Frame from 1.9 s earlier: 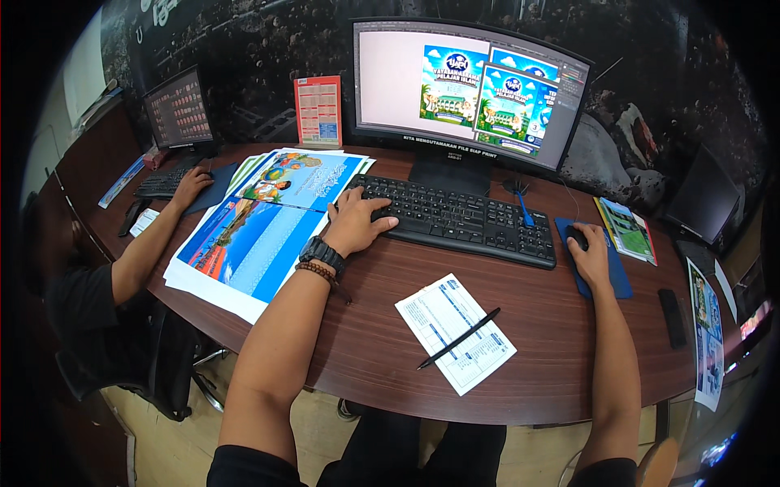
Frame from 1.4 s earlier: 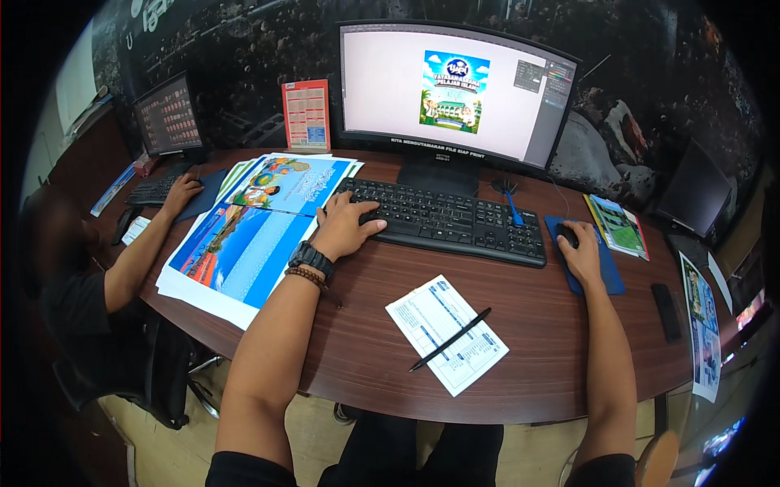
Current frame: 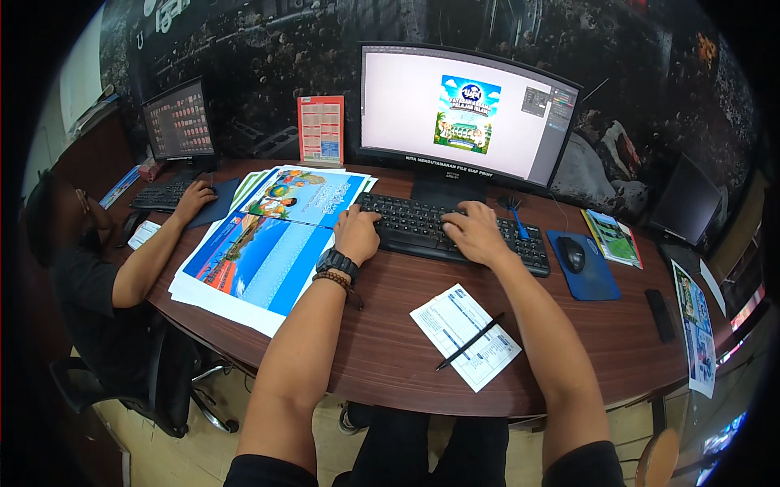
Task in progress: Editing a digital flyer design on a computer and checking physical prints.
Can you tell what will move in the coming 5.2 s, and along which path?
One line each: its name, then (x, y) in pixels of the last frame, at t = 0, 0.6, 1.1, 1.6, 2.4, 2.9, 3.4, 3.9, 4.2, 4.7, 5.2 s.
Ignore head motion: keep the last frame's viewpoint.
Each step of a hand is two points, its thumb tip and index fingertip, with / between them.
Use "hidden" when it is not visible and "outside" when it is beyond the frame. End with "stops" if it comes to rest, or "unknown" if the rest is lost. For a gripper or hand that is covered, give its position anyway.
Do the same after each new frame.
left hand: (368, 227)/(377, 217) (388, 222)/(373, 205) unknown
right hand: (451, 228)/(450, 219) (562, 249)/(567, 238) (564, 250)/(568, 239) (563, 249)/(568, 238) (560, 247)/(566, 235) (434, 230)/(434, 221) (565, 243)/(569, 234) stops

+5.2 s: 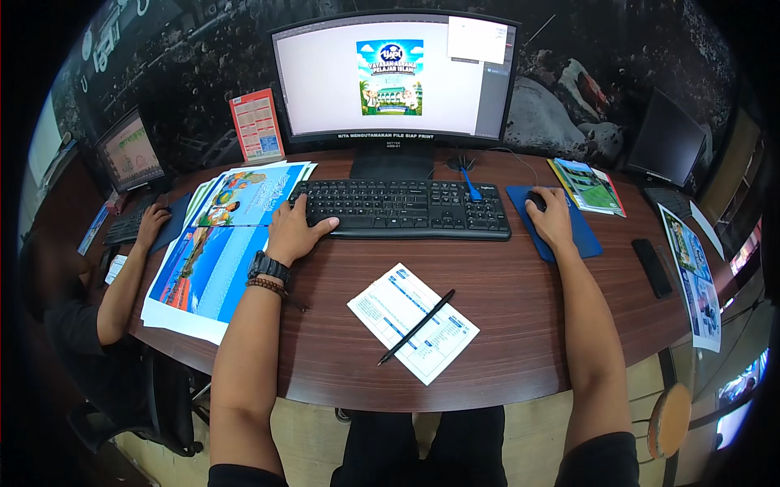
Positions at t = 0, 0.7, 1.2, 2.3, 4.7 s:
left hand: (336, 222)/(302, 196) (336, 224)/(320, 197) (336, 226)/(329, 206) (338, 226)/(329, 205) unknown

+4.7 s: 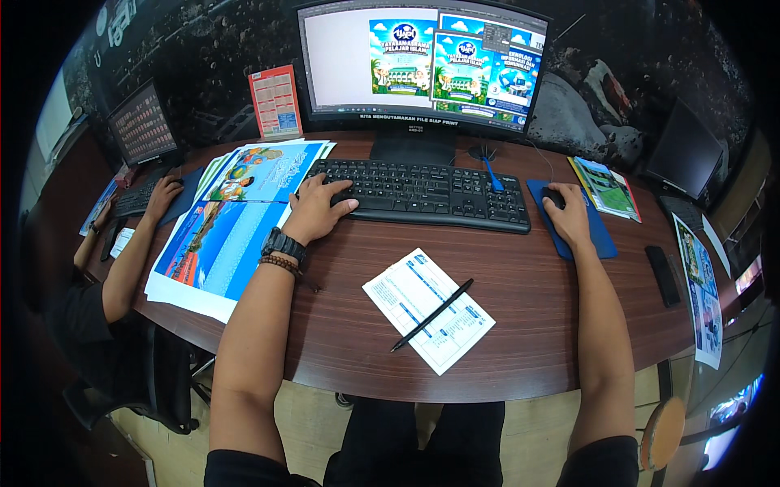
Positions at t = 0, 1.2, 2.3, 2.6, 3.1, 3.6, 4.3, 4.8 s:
right hand: (547, 201)/(552, 187) (547, 202)/(551, 188) (546, 201)/(551, 186) (545, 200)/(550, 186) (550, 203)/(555, 191) (551, 203)/(554, 191) (415, 190)/(410, 180) (417, 185)/(414, 177)

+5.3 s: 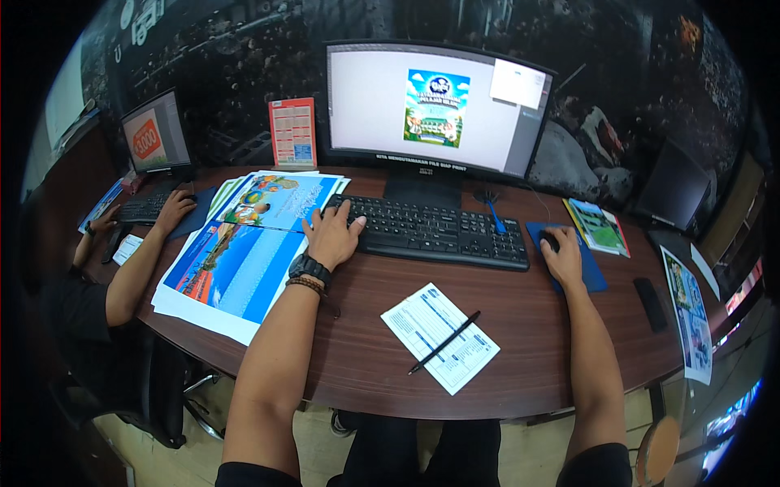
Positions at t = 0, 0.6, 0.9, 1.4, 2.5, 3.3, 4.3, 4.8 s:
left hand: (360, 221)/(344, 203) (365, 228)/(340, 205) (365, 229)/(339, 207) (373, 230)/(352, 205) (369, 241)/(341, 207) unknown
right hand: (545, 242)/(549, 230) (543, 241)/(549, 228) (543, 243)/(548, 228) (543, 242)/(549, 228) (513, 253)/(506, 246) (543, 239)/(548, 227) (543, 242)/(546, 227) (512, 251)/(510, 246)

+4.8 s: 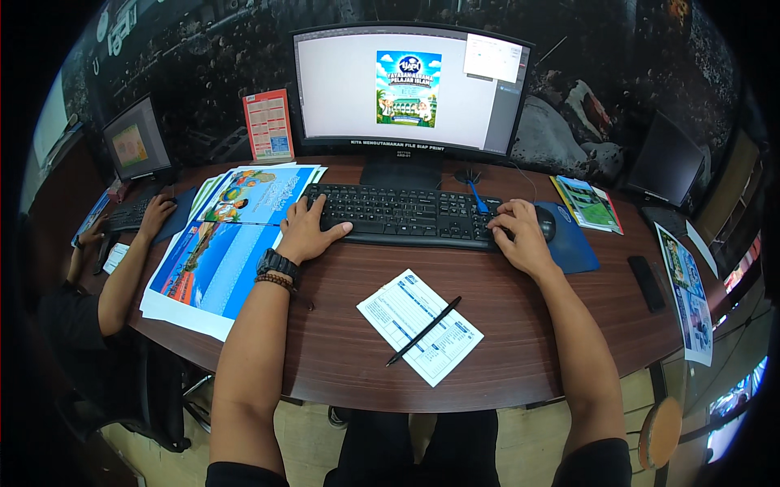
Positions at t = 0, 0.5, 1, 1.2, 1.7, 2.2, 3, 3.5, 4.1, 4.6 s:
right hand: (498, 231)/(495, 227) (498, 229)/(495, 224) (529, 220)/(534, 204) stops

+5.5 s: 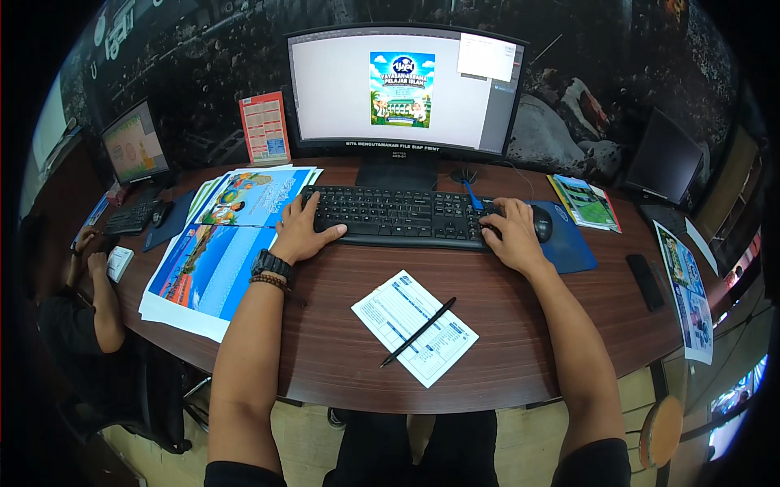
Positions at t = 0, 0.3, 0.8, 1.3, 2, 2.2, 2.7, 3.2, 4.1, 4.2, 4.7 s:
right hand: (487, 230)/(487, 221) (503, 220)/(509, 220) (526, 220)/(530, 205) (526, 223)/(529, 207) (445, 217)/(441, 206) (383, 217)/(383, 206) (377, 210)/(377, 205) (499, 203)/(498, 195) (521, 216)/(526, 200) stops

